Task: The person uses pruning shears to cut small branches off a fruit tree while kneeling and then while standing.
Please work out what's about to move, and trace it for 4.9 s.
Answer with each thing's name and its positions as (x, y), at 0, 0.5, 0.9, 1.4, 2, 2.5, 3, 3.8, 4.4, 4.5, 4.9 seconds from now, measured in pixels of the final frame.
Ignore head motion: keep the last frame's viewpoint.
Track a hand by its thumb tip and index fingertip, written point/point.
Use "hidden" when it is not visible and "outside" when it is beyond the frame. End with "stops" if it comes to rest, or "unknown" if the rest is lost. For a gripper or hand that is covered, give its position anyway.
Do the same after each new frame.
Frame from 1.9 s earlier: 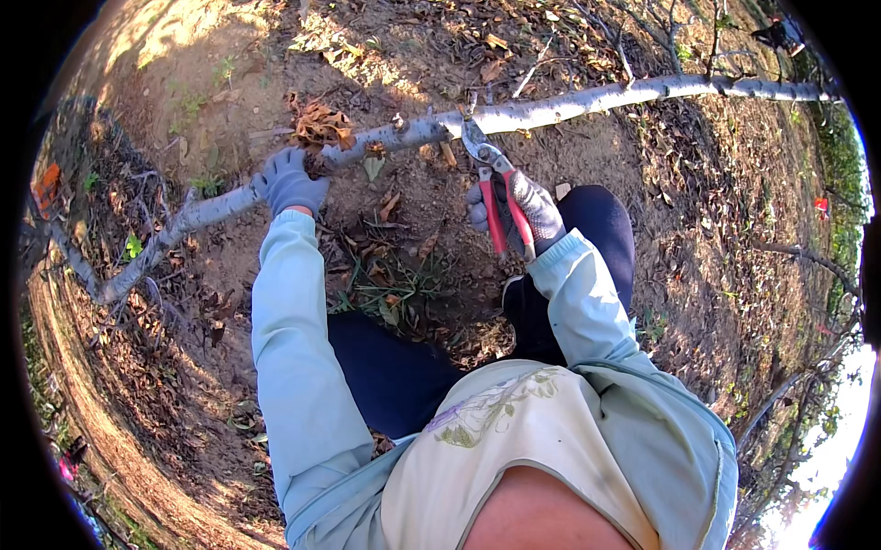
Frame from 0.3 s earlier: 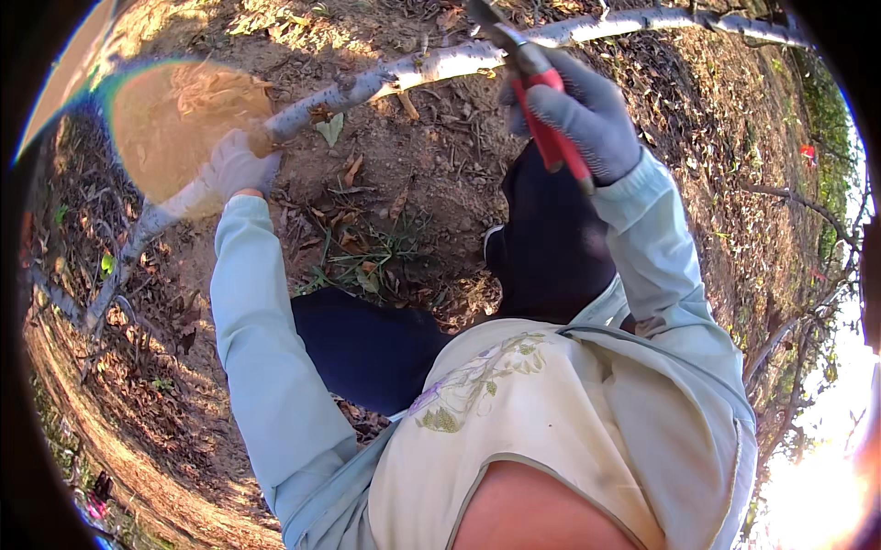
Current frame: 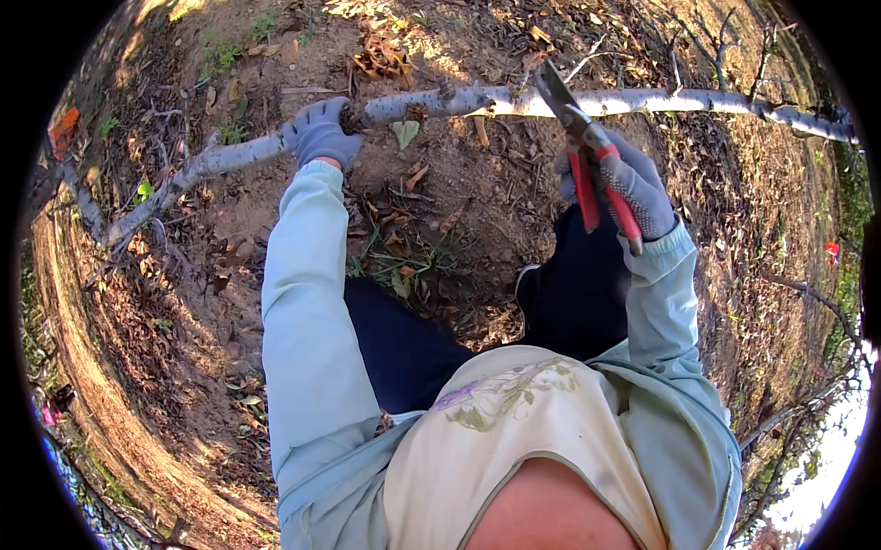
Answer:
red-handled pruning shears: (589, 147) (459, 169) (457, 164) (458, 163) (457, 162) (460, 165) (464, 171) (450, 149) (440, 135) (439, 139) (434, 179)
right hand: (620, 155)/(576, 137) (484, 155)/(446, 159) (488, 146)/(442, 151) (488, 148)/(442, 147) (478, 156)/(444, 151) (470, 160)/(450, 158) (505, 151)/(445, 164) (493, 124)/(426, 138) (478, 110)/(425, 120) (475, 115)/(424, 127) (438, 159)/(419, 173)

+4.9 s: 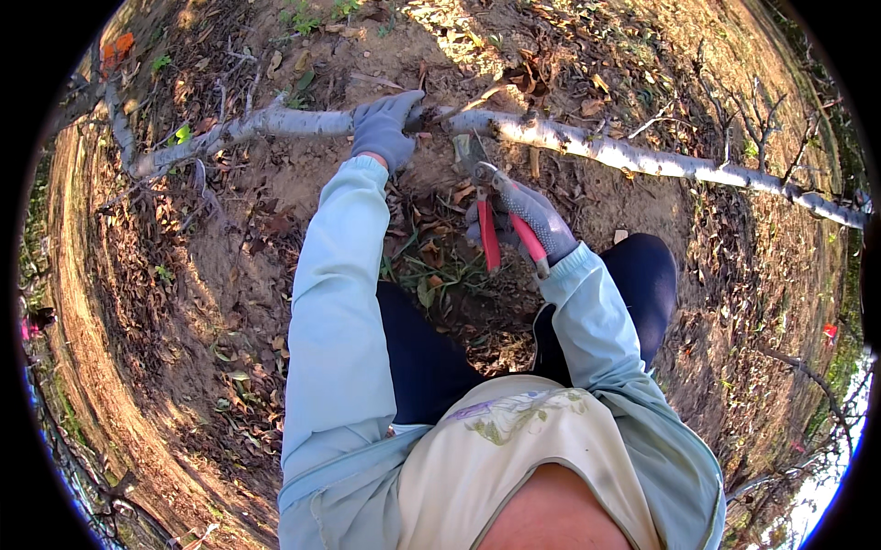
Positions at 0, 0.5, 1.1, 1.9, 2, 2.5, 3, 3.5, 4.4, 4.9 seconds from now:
red-handled pruning shears: (496, 195) (460, 176) (471, 213) (443, 172) (437, 171) (447, 171) (439, 155) (419, 157) (444, 217) (457, 199)
left hand: (411, 135)/(420, 93) (418, 135)/(424, 95) (402, 136)/(425, 93) (404, 138)/(422, 90) (411, 137)/(421, 92) (411, 137)/(422, 94) (413, 137)/(422, 93) (412, 138)/(421, 94) (421, 132)/(427, 99) (430, 134)/(425, 98)
right hand: (506, 177)/(480, 187) (469, 158)/(452, 175) (464, 205)/(458, 211) (456, 146)/(438, 163) (452, 144)/(433, 161) (459, 145)/(440, 163) (470, 133)/(422, 142) (448, 125)/(413, 143) (432, 193)/(432, 204) (445, 181)/(441, 180)

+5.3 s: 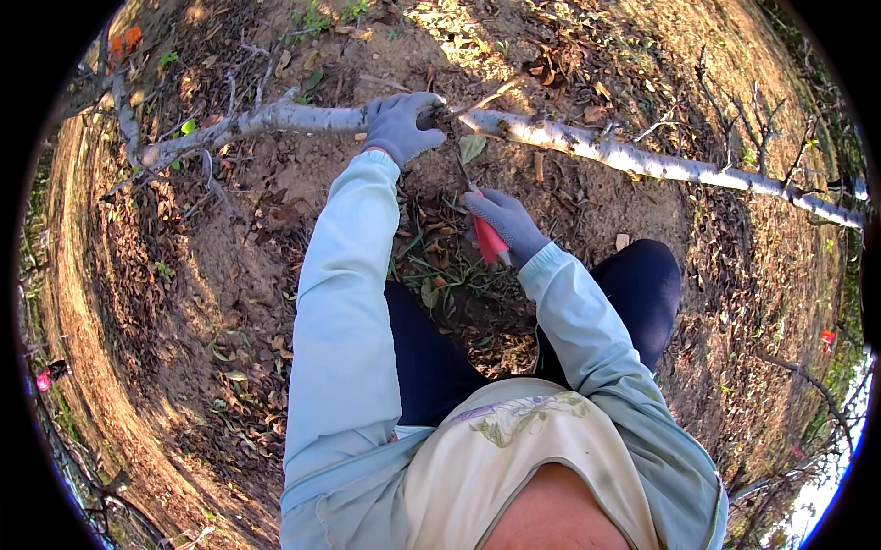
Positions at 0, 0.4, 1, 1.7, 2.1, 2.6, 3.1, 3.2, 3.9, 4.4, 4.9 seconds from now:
red-handled pruning shears: (479, 213) (504, 212) (490, 197) (524, 155) (582, 184) (538, 182) (539, 164) (539, 162) (570, 166) (587, 174) (585, 172)
left hand: (439, 135)/(433, 99) (423, 137)/(438, 103) (431, 118)/(437, 107) (446, 110)/(439, 107) stops
right hand: (466, 197)/(463, 199) (498, 204)/(487, 199) (489, 189)/(477, 195) (544, 128)/(516, 133) (584, 203)/(573, 154) (509, 218)/(554, 138) (492, 200)/(562, 124) (490, 192)/(567, 121) (519, 199)/(580, 136) (549, 217)/(601, 127) (548, 218)/(592, 120)

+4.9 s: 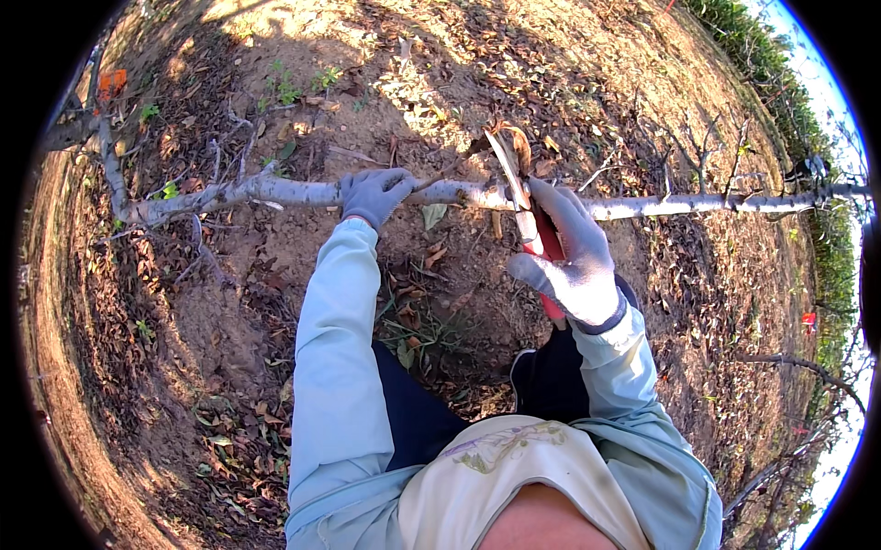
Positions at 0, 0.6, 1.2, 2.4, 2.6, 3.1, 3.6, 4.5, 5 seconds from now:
red-handled pruning shears: (531, 227) (536, 220) (530, 222) (540, 211) (533, 203) (531, 176) (544, 164) (518, 211) (542, 207)
right hand: (504, 269)/(534, 181) (512, 271)/(541, 188) (511, 280)/(543, 198) (518, 261)/(555, 185) (523, 248)/(549, 175) (536, 215)/(546, 153) (547, 200)/(556, 146) (516, 253)/(536, 184) (522, 260)/(559, 191)

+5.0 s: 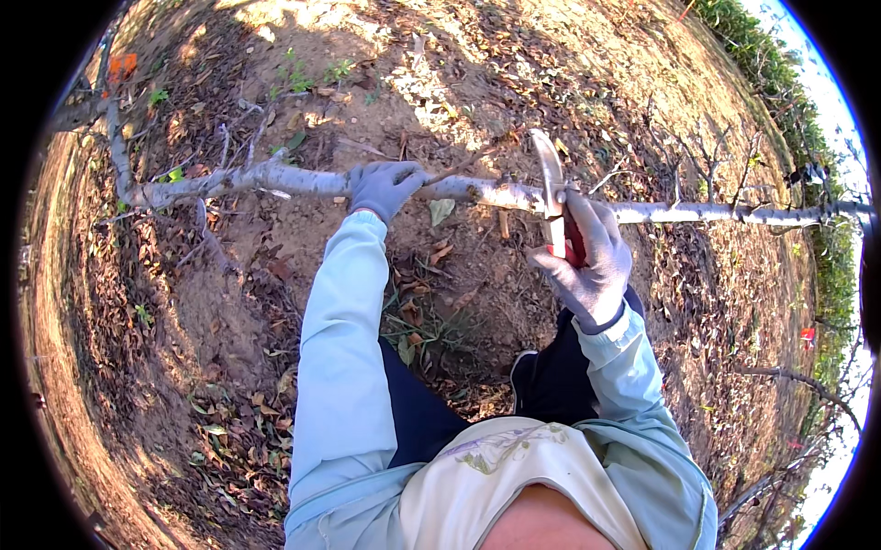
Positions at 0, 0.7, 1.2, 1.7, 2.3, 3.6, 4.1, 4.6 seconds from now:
red-handled pruning shears: (556, 206) (543, 210) (530, 202) (584, 208) (495, 216) (496, 208) (486, 200) (481, 195)
left hand: (421, 176)/(416, 171) (421, 176)/(414, 171) (422, 178)/(415, 173) (421, 173)/(416, 170) (426, 156)/(423, 158) (425, 272)/(420, 296) (413, 298)/(396, 292) (511, 228)/(472, 205)
right hand: (534, 258)/(574, 191) (518, 276)/(553, 192) (511, 257)/(550, 180) (559, 228)/(582, 181) (487, 183)/(489, 177) (477, 186)/(493, 164) (472, 188)/(488, 167) (475, 184)/(481, 166)

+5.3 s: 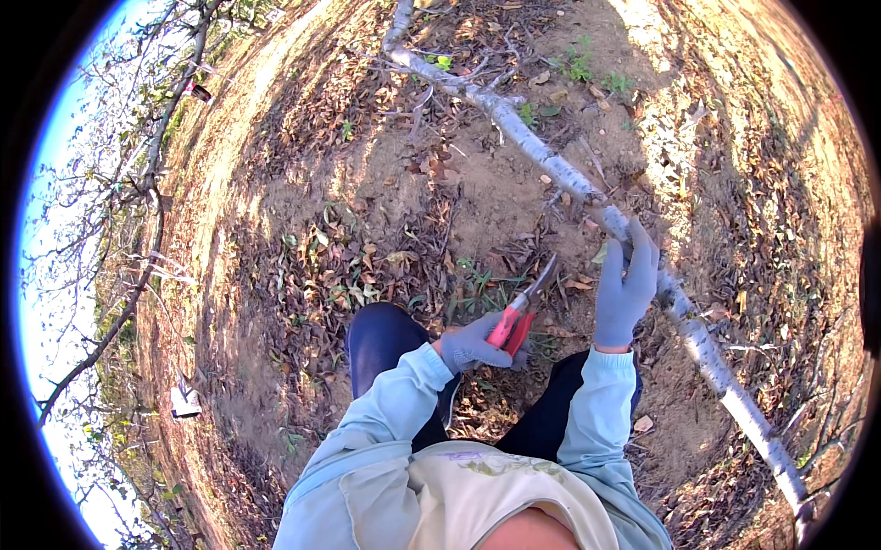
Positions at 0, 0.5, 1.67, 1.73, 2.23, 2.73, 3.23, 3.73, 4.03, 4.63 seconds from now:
red-handled pruning shears: (523, 305) (358, 237) (376, 88) (374, 89) (373, 82) (372, 80) (370, 86) (365, 104) (367, 103) (361, 86)
left hand: (511, 362)/(530, 323) (379, 293)/(390, 236) (385, 98)/(395, 98) (384, 98)/(392, 98) (382, 90)/(392, 91) (379, 85)/(389, 85) (378, 90)/(384, 89) (376, 118)/(381, 113) (365, 132)/(364, 107) (341, 107)/(348, 87)
right hand: (617, 245)/(635, 222) (605, 236)/(614, 214) (629, 257)/(636, 231) (628, 257)/(635, 230) (634, 254)/(639, 224) (626, 251)/(633, 228) (633, 252)/(639, 223) (628, 248)/(634, 222) (623, 247)/(631, 225) (625, 247)/(637, 221)

